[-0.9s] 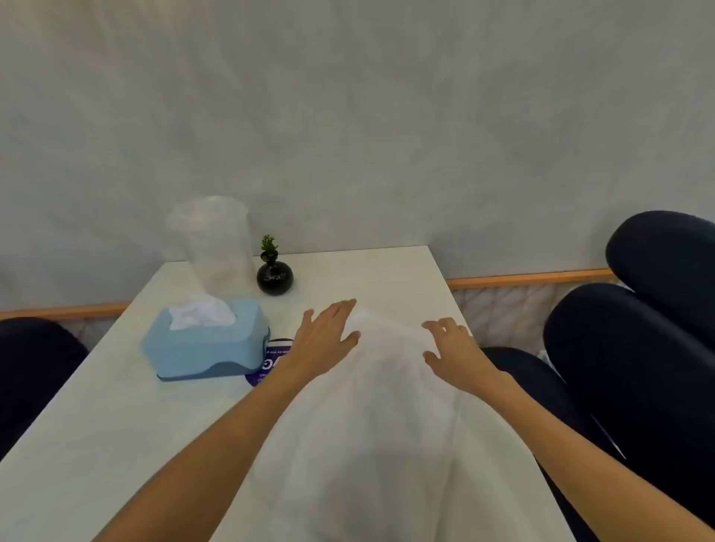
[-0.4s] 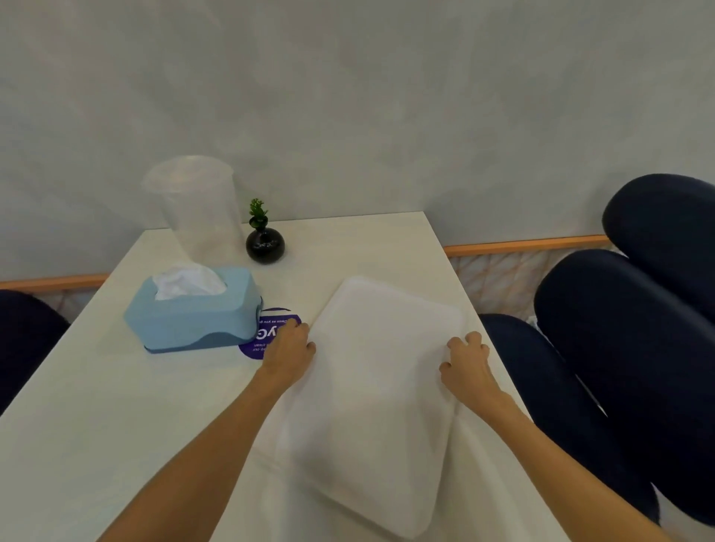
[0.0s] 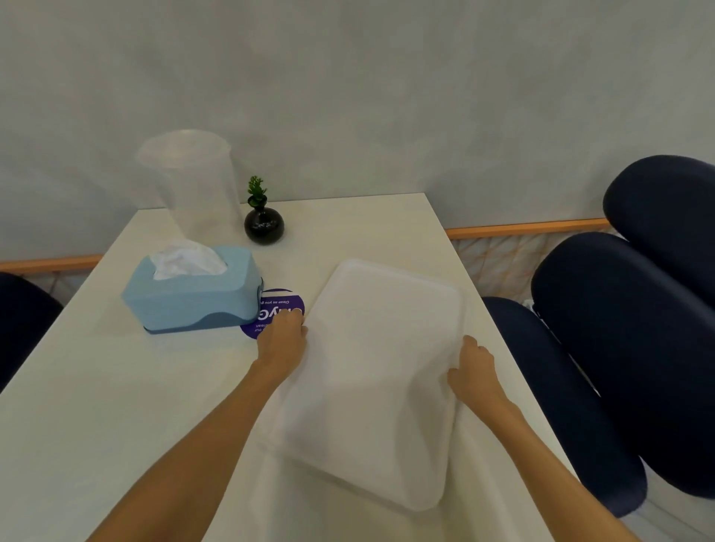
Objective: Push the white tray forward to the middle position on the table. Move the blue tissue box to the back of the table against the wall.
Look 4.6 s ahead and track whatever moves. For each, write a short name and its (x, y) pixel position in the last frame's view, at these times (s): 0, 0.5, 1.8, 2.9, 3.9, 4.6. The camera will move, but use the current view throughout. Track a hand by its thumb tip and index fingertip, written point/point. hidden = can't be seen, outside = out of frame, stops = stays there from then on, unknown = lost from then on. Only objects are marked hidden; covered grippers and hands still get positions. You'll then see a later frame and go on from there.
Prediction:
white plastic tray: (371, 371) (377, 371) (392, 379) stops
blue tissue box: (194, 289) (194, 289) (194, 289) (224, 251) (387, 227) (369, 202)
left hand: (302, 324)/(297, 321) (297, 359)/(290, 358) (134, 288)/(138, 290) (171, 242)/(164, 244) (360, 214)/(349, 224) (345, 188)/(334, 202)
right hand: (456, 367)/(459, 348) (462, 351)/(461, 354) (287, 291)/(292, 282) (259, 246)/(274, 246) (411, 217)/(415, 222) (390, 188)/(392, 197)

